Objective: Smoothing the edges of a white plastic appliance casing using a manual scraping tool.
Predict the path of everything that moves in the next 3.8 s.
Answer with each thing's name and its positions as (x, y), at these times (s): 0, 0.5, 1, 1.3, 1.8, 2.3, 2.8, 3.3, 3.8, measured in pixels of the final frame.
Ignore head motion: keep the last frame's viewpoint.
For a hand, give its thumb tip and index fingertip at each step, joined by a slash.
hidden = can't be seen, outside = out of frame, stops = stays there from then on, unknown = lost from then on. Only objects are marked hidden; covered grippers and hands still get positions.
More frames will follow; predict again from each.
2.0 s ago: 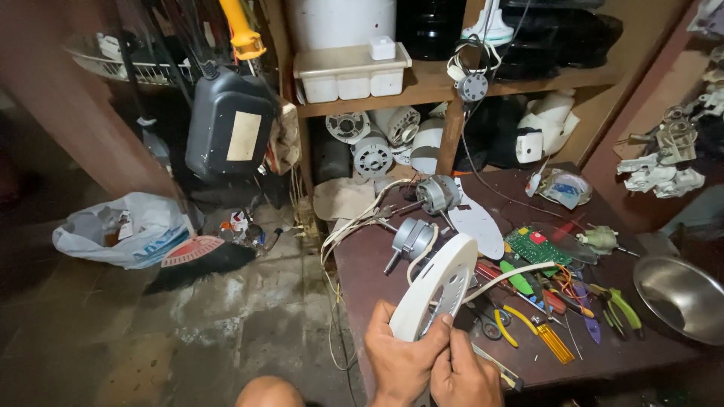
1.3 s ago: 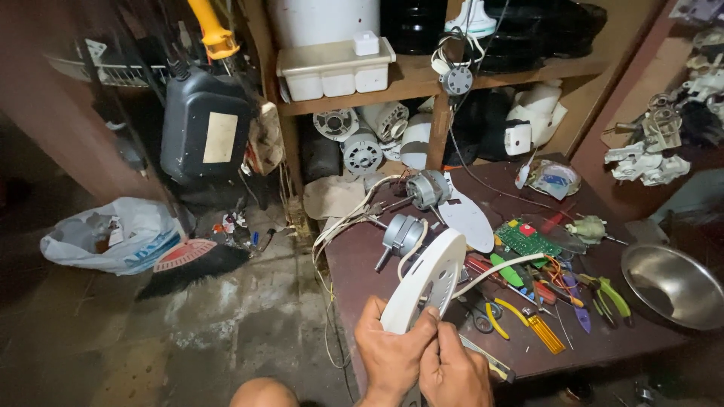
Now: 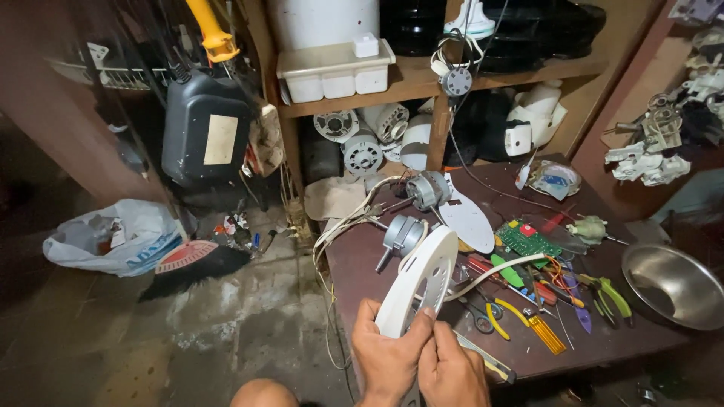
white plastic appliance casing: (420, 289) (420, 290) (399, 285) (403, 286) (404, 287) (410, 288) (410, 290) stops
left hand: (428, 310)/(394, 326) (425, 309)/(395, 326) (356, 297)/(371, 320) (403, 306)/(382, 314) (418, 312)/(387, 319) (421, 313)/(393, 316) (427, 315)/(393, 315) (434, 320)/(398, 321) (428, 316)/(396, 322)

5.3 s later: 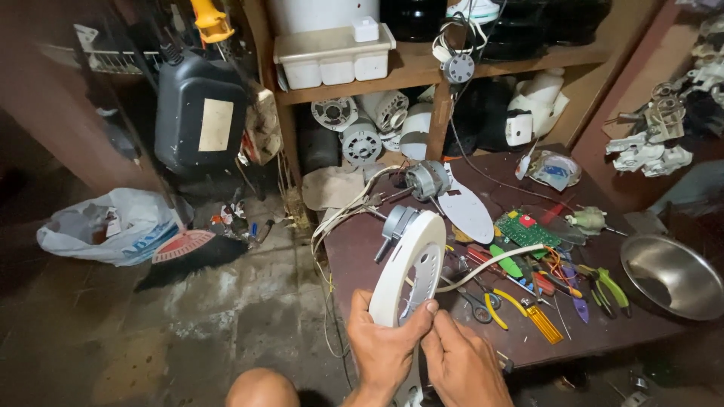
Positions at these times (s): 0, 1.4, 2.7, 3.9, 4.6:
white plastic appliance casing: (412, 278) (421, 274) (424, 251) (417, 259) (426, 260)
left hand: (431, 304)/(392, 308) (433, 298)/(400, 302) (387, 259)/(417, 258) (436, 283)/(407, 279) (442, 283)/(415, 275)
right hand: (430, 328)/(434, 328) (433, 325)/(437, 324) (430, 289)/(439, 304) (443, 301)/(447, 318) (449, 312)/(450, 314)

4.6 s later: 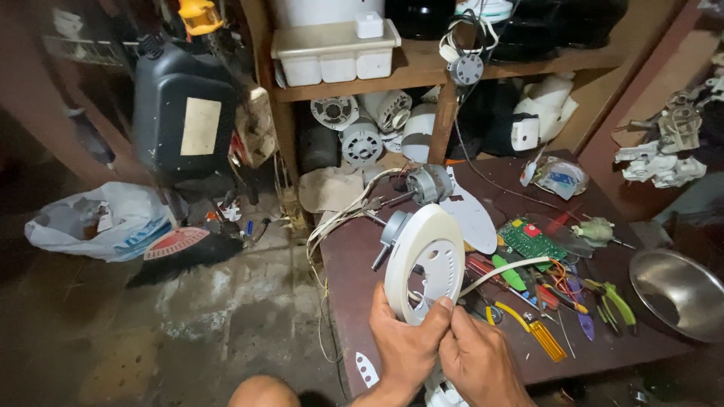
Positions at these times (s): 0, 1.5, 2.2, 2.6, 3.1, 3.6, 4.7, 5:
white plastic appliance casing: (428, 275) (434, 271) (433, 272) (434, 272) (442, 275) stops
left hand: (445, 301)/(416, 290) (451, 301)/(420, 289) (450, 299)/(419, 289) (450, 300)/(420, 286) (457, 302)/(425, 290) stops
right hand: (450, 328)/(451, 330) (455, 323)/(450, 315) (461, 320)/(457, 327) (457, 323)/(455, 324) (462, 330)/(457, 320) (466, 323)/(464, 333) (460, 323)/(460, 338) (458, 324)/(453, 330)

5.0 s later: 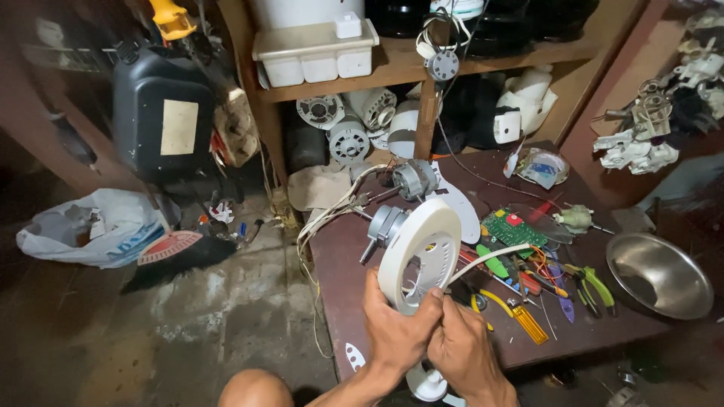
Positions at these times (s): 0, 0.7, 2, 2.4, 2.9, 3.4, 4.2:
right hand: (440, 310)/(436, 316) (440, 317)/(433, 300) (448, 317)/(445, 326) (442, 331)/(438, 310) (444, 319)/(433, 300) (433, 311)/(427, 304) (425, 307)/(417, 295)

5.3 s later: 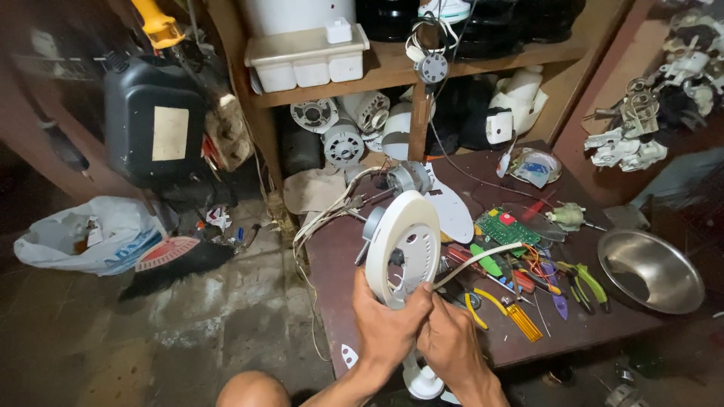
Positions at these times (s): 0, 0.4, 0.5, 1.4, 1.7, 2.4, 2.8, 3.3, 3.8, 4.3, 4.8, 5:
white plastic appliance casing: (406, 262) (408, 262) (407, 262) (410, 263) (407, 261) (408, 265) (410, 268) (420, 270) (410, 268) stops
left hand: (425, 286)/(393, 265) (425, 285)/(393, 263) (426, 287)/(394, 264) (426, 286)/(395, 267) (425, 286)/(394, 269) (423, 288)/(394, 268) (424, 287)/(397, 269) (432, 293)/(404, 277) (396, 278)/(390, 284) (399, 272)/(392, 272) (409, 283)/(401, 263) (405, 280)/(400, 266)
right hand: (420, 306)/(411, 296) (429, 305)/(417, 296) (428, 306)/(419, 299) (427, 308)/(428, 308) (430, 310)/(423, 295) (428, 318)/(420, 294) (423, 311)/(423, 305) (427, 309)/(446, 341) (447, 315)/(475, 338) (441, 314)/(464, 337) stops

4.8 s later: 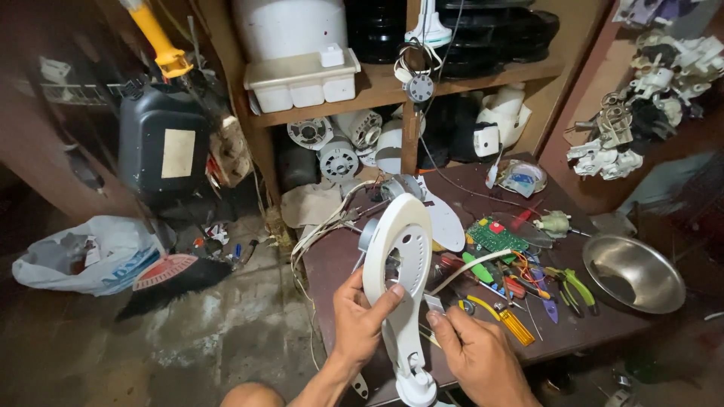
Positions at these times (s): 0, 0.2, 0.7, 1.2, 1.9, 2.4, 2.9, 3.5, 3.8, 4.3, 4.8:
white plastic appliance casing: (403, 271) (399, 270) (391, 272) (387, 268) (389, 267) (384, 271) (387, 268) (380, 265) (390, 269) (410, 267) (397, 276)
small metal scraper blade: (433, 304) (434, 305) (435, 299) (422, 299) (423, 299) (418, 301) (421, 302) (420, 309) (428, 302) (448, 295) (438, 299)
left hand: (401, 289)/(393, 271) (397, 286)/(392, 273) (384, 284)/(382, 272) (378, 281)/(377, 270) (390, 284)/(382, 268) (376, 283)/(375, 275) (375, 279)/(377, 270) (367, 268)/(361, 261) (378, 273)/(376, 264) (388, 276)/(394, 266) (385, 285)/(378, 270)
right hand: (433, 321)/(456, 341) (433, 323)/(455, 340) (432, 314)/(444, 339) (423, 310)/(411, 332) (422, 309)/(409, 330) (416, 310)/(406, 331) (418, 313)/(405, 329) (418, 319)/(408, 345) (430, 311)/(415, 322) (454, 303)/(440, 313) (446, 303)/(434, 329)

